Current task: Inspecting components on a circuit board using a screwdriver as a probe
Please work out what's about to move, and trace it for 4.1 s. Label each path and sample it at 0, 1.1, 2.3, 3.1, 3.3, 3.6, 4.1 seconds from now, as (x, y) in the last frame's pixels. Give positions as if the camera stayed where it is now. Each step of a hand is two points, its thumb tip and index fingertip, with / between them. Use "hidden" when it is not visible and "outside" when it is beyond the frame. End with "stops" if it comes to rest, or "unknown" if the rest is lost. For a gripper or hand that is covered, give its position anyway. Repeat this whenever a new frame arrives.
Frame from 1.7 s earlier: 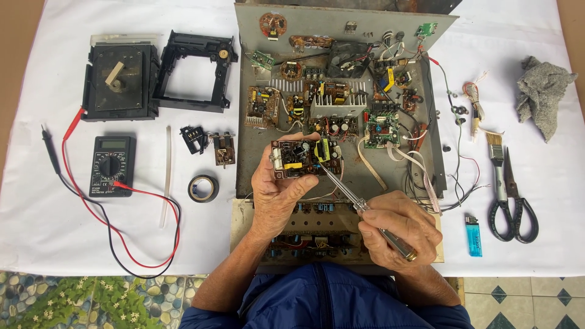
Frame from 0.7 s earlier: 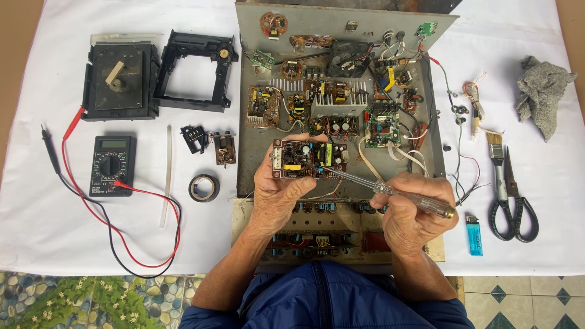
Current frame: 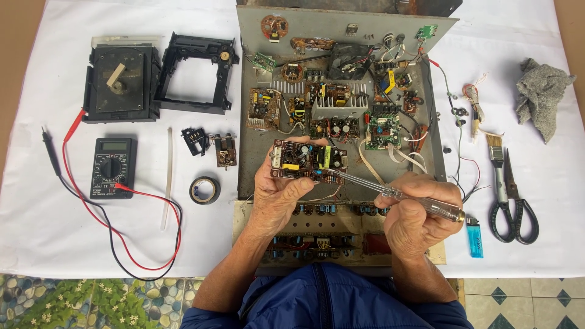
small brown circuit board with yellow-green transformer: (309, 160) (312, 157) (315, 122) (324, 120) (324, 122) (319, 119) (318, 119)
clear-handled tester screwdriver: (395, 194) (392, 200) (397, 156) (407, 152) (397, 143) stops
left hand: (309, 171)/(310, 140) (313, 179)/(307, 136) (309, 143)/(301, 116) (321, 133)/(314, 106) (322, 134)/(315, 107) (316, 132)/(309, 109) (316, 131)/(308, 111)
right hand: (408, 199)/(410, 188) (400, 209)/(407, 201) (401, 156)/(409, 150) (409, 153)/(416, 147) (407, 150)/(412, 142) (414, 155)/(413, 141) (408, 156)/(410, 142)

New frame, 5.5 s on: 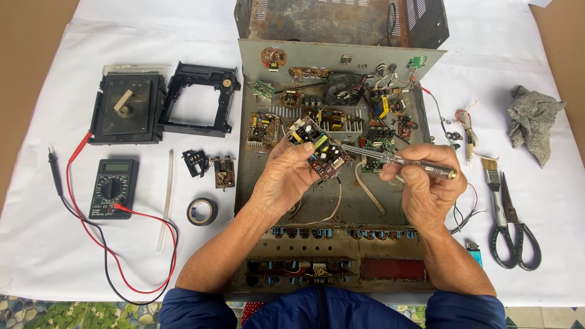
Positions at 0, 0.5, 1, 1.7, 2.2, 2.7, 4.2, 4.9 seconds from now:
small brown circuit board with yellow-green transformer: (316, 148) (318, 150) (319, 151) (316, 148) (316, 147) (314, 146) (305, 140) (305, 137)
clear-handled tester screwdriver: (397, 160) (397, 153) (405, 152) (412, 156) (412, 153) (412, 143) (397, 181) (378, 196)
left hand: (314, 147)/(306, 135) (316, 150)/(314, 131) (319, 155)/(312, 133) (317, 163)/(304, 132) (322, 164)/(308, 123) (323, 164)/(310, 125) (317, 159)/(297, 118) (317, 158)/(297, 123)
right hand: (409, 165)/(410, 156) (422, 154)/(413, 145) (428, 149)/(419, 144) (432, 151)/(424, 146) (432, 147)/(421, 143) (430, 128)/(416, 141) (402, 186)/(409, 176) (368, 205)/(378, 200)

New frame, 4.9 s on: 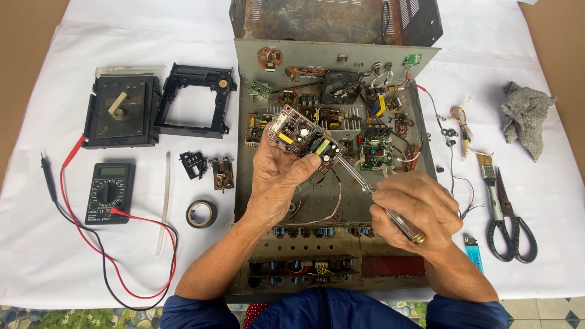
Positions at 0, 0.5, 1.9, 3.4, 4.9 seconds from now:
left hand: (317, 159)/(297, 125) (311, 156)/(292, 125) (305, 162)/(284, 127) stops
right hand: (369, 206)/(379, 200) (368, 204)/(370, 196) (365, 203)/(366, 197) (367, 203)/(367, 193) (370, 190)/(374, 184)

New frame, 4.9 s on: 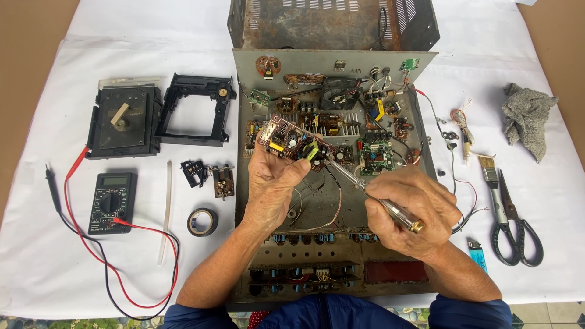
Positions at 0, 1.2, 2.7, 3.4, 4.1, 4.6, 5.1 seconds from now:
clear-handled tester screwdriver: (373, 193) (369, 181) (379, 173) (388, 174) (386, 177) (385, 179) (391, 173)
right hand: (366, 198)/(370, 191) (360, 181)/(366, 176) (375, 168)/(385, 165) (389, 167)/(400, 167) (386, 174)/(396, 174) (380, 180)/(383, 173) (381, 180)/(388, 169)

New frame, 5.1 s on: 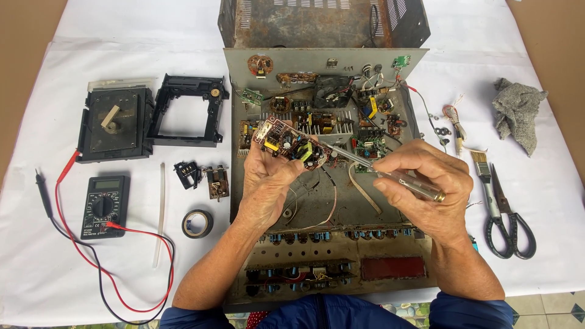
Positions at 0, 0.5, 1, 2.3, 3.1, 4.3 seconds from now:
right hand: (374, 178)/(380, 166) (379, 169)/(383, 161) (387, 168)/(391, 160) (388, 164)/(392, 160) (390, 161)/(393, 157) (389, 166)/(393, 164)

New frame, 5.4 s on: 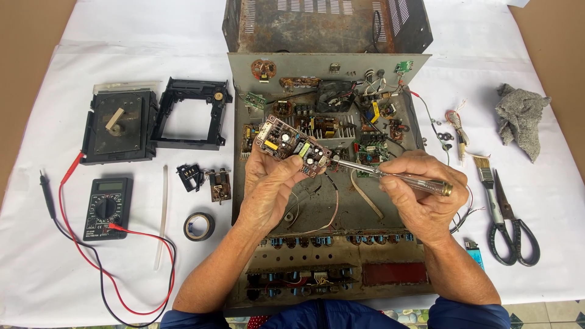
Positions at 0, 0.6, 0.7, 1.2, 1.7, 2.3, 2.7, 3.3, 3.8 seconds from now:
clear-handled tester screwdriver: (390, 175) (383, 178) (383, 178) (378, 183) (375, 184) (375, 183) (369, 187) (364, 192) (368, 197)
right hand: (386, 171)/(390, 168) (378, 175)/(381, 173) (378, 176)/(381, 173) (372, 180)/(376, 176) (365, 182)/(369, 178) (367, 179)/(371, 176) (357, 186)/(359, 182) (352, 194)/(354, 189) (355, 201)/(357, 193)

